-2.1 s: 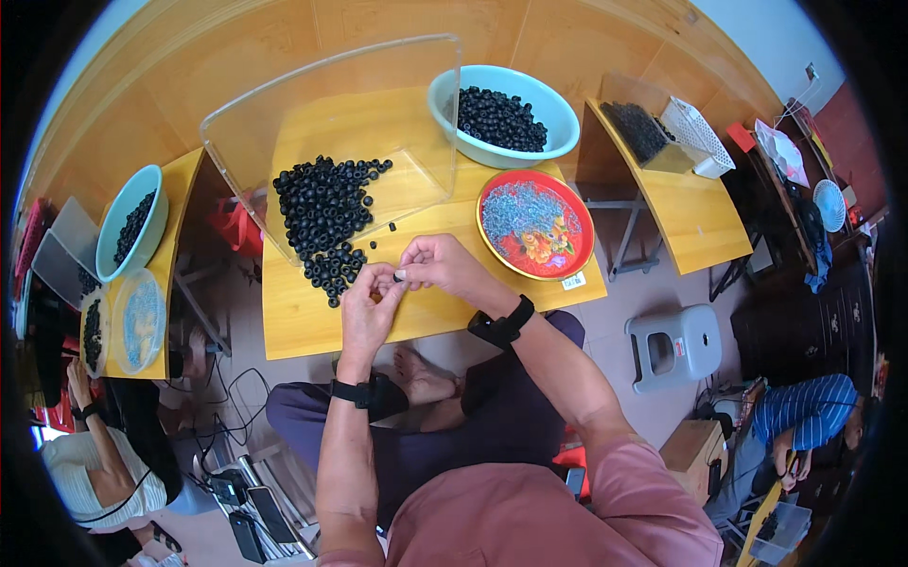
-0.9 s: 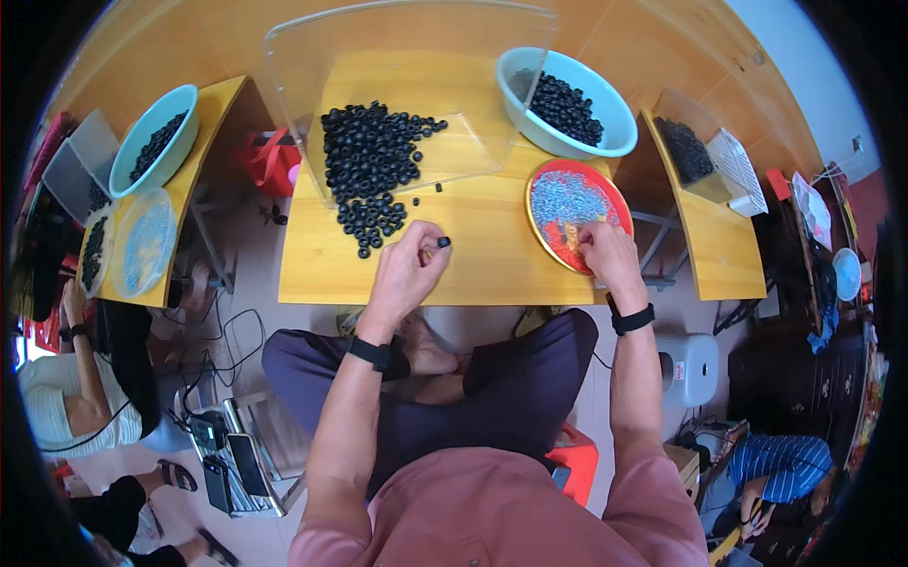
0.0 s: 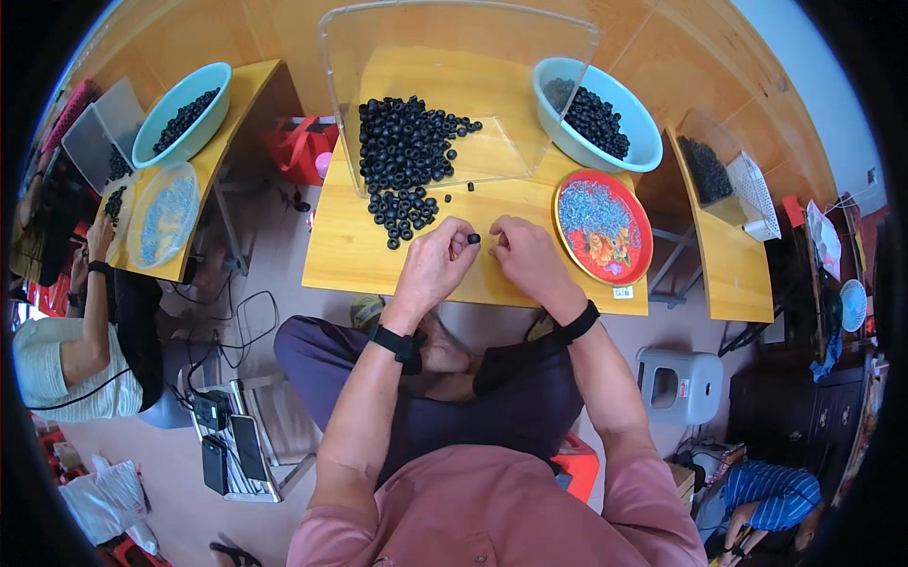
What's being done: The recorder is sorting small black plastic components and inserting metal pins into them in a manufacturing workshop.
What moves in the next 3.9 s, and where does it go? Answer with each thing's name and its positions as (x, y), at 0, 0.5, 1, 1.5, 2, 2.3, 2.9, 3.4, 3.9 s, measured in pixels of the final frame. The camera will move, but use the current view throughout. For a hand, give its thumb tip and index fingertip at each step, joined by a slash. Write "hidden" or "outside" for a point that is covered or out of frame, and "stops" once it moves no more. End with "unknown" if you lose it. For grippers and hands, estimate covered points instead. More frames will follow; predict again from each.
small black plastic wheel: (448, 198) (448, 198) (448, 198) (448, 198) (448, 198) (450, 198) (488, 215) (484, 235) (488, 236)
right hand: (500, 244)/(500, 235) (499, 245)/(493, 240) (494, 247)/(494, 243) (490, 243)/(490, 240) (480, 231)/(483, 228) (461, 204)/(459, 199) (493, 223)/(488, 215) (491, 239)/(482, 230) (496, 239)/(491, 230)

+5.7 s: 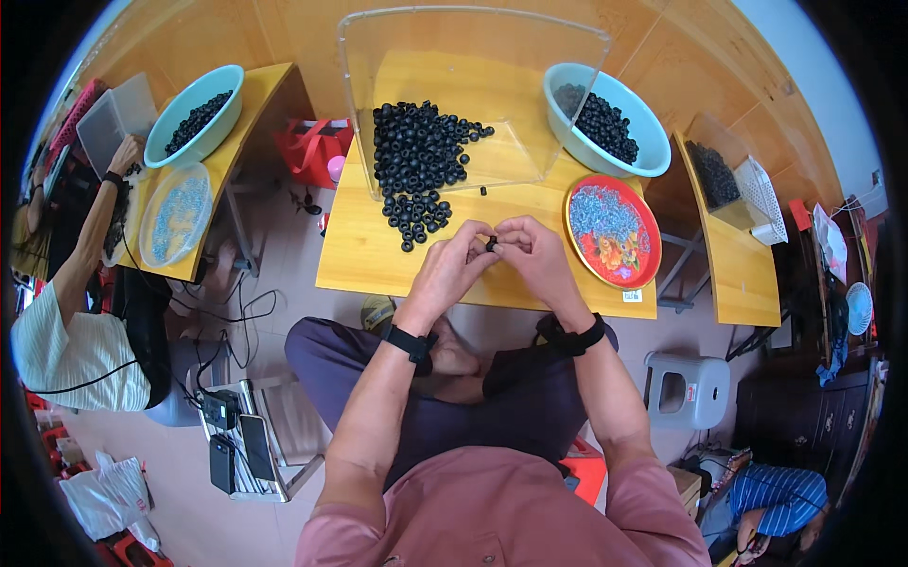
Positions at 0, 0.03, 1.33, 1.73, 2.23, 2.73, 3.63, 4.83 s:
small black plastic wheel: hidden hidden hidden hidden hidden (482, 225) (482, 236) (484, 249)
left hand: (495, 257)/(487, 235) (496, 258)/(488, 235) (506, 274)/(484, 265) (509, 269)/(490, 268) (505, 265)/(496, 258) (476, 235)/(473, 214) (482, 246)/(478, 231) (484, 253)/(478, 244)
right hand: (500, 242)/(500, 231) (501, 243)/(500, 233) (531, 247)/(527, 244) (554, 172)/(545, 166) (470, 207)/(459, 204) (488, 222)/(483, 218) (490, 237)/(487, 232) (610, 247)/(607, 241)

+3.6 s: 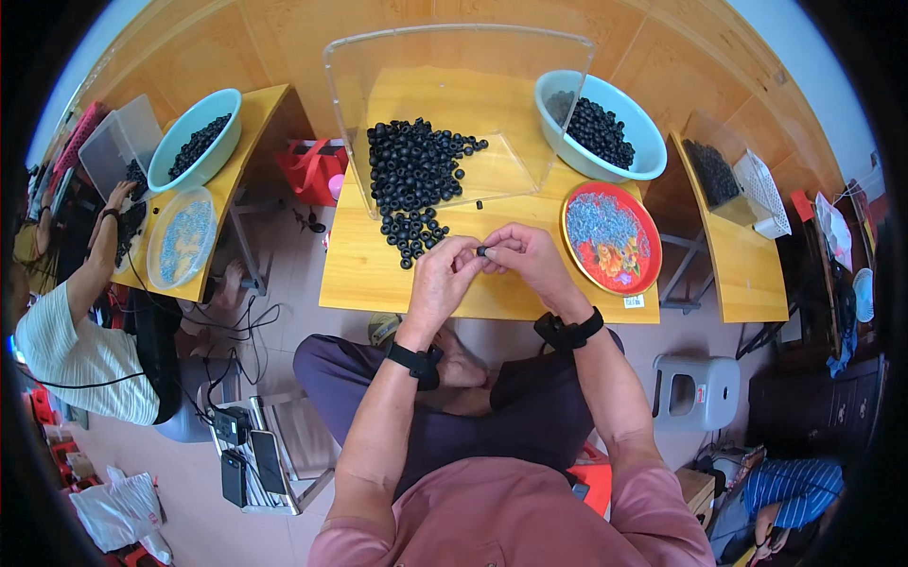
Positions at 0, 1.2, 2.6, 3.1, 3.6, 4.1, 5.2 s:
small black plastic wheel: (480, 204) (480, 204) (480, 204) (480, 204) (480, 204) (480, 204) (488, 244)
small metal pin: hidden hidden hidden (518, 265) (507, 265) (495, 265) (486, 247)
right hand: (488, 251)/(486, 247) (611, 255)/(608, 248) (531, 265)/(529, 255) (529, 259)/(531, 256) (519, 264)/(524, 257) (498, 266)/(500, 262) (496, 245)/(498, 240)

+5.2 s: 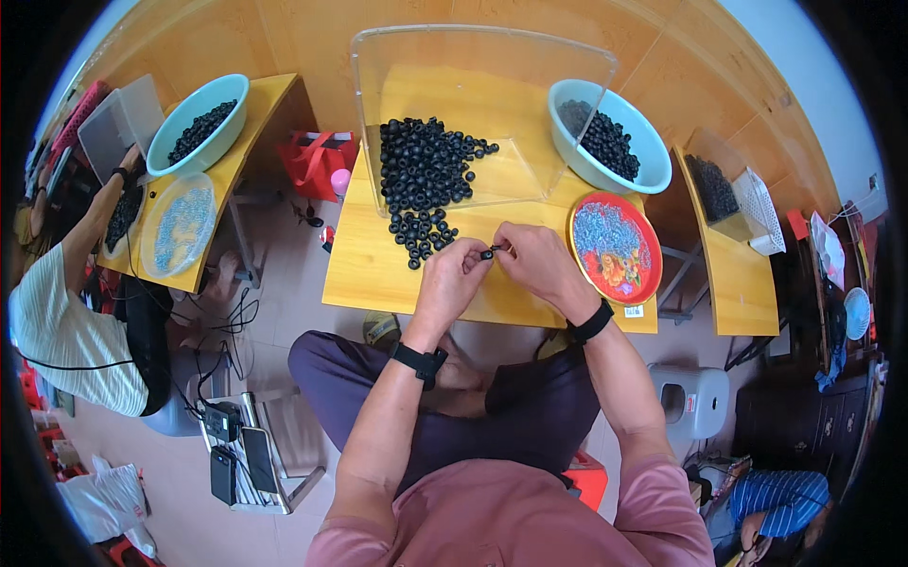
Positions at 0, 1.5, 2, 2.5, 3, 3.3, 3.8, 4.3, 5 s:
small black plastic wheel: (487, 255) (490, 258) (490, 261) (502, 276) hidden hidden hidden hidden hidden
small black plastic wheel: (497, 248) (499, 256) (497, 258) (506, 268) hidden hidden hidden hidden hidden
left hand: (489, 261)/(483, 251) (492, 265)/(485, 259) (495, 270)/(486, 252) (512, 284)/(496, 269) (510, 288)/(496, 282) (511, 282)/(496, 281) (511, 286)/(497, 276) (503, 269)/(486, 272) unknown
right hand: (503, 249)/(505, 244) (504, 252)/(499, 248) (502, 255)/(503, 239) (505, 274)/(509, 269) (504, 277)/(508, 275) (505, 274)/(508, 272) (619, 181)/(620, 166) (502, 274)/(509, 250) (503, 265)/(512, 242)

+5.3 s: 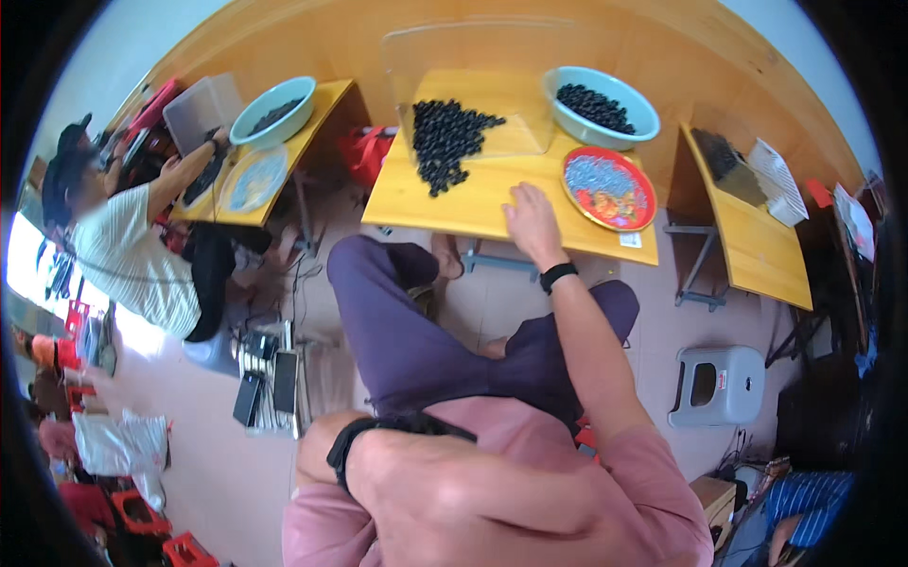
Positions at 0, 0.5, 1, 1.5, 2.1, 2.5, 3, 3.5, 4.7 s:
left hand: (459, 516)/(451, 510) (458, 218)/(449, 187) (469, 212)/(447, 180) (473, 200)/(443, 158) (474, 205)/(437, 167) (473, 208)/(438, 167) (468, 207)/(433, 166) (461, 214)/(422, 178) (505, 206)/(472, 160)
right hand: (507, 208)/(516, 189) (525, 214)/(534, 195) (530, 219)/(537, 199) (532, 219)/(537, 199) (496, 131)/(481, 118) (516, 147)/(515, 127) (508, 177)/(507, 148) (497, 186)/(491, 156) (521, 177)/(508, 158)

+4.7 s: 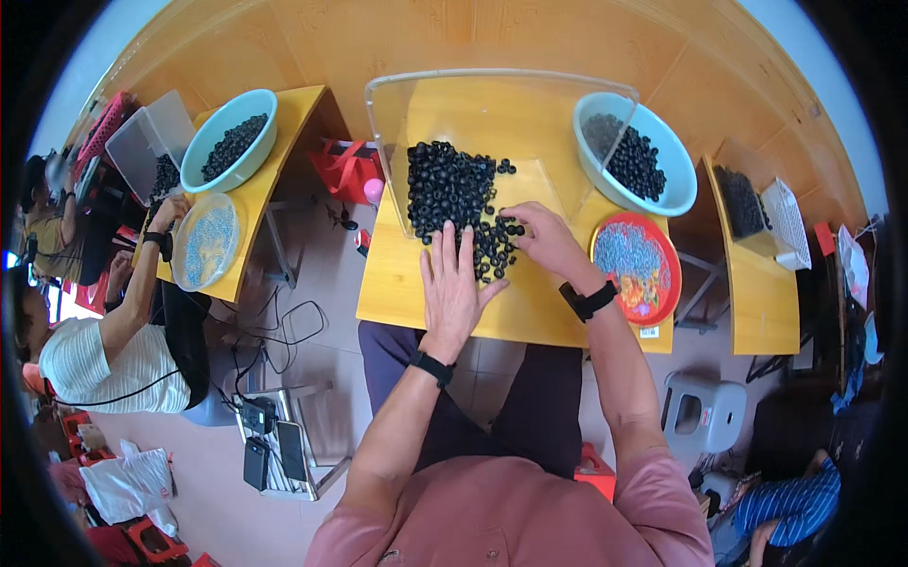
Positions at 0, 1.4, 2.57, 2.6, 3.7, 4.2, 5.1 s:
left hand: (504, 282)/(466, 229) (468, 280)/(463, 253) (482, 290)/(485, 278) (484, 291)/(487, 279) (492, 304)/(490, 294) stops
right hand: (521, 242)/(507, 218) (520, 276)/(522, 259) (511, 279)/(513, 268) (511, 279)/(513, 269) (569, 311)/(569, 300) (629, 305)/(628, 301) (635, 286)/(636, 284)

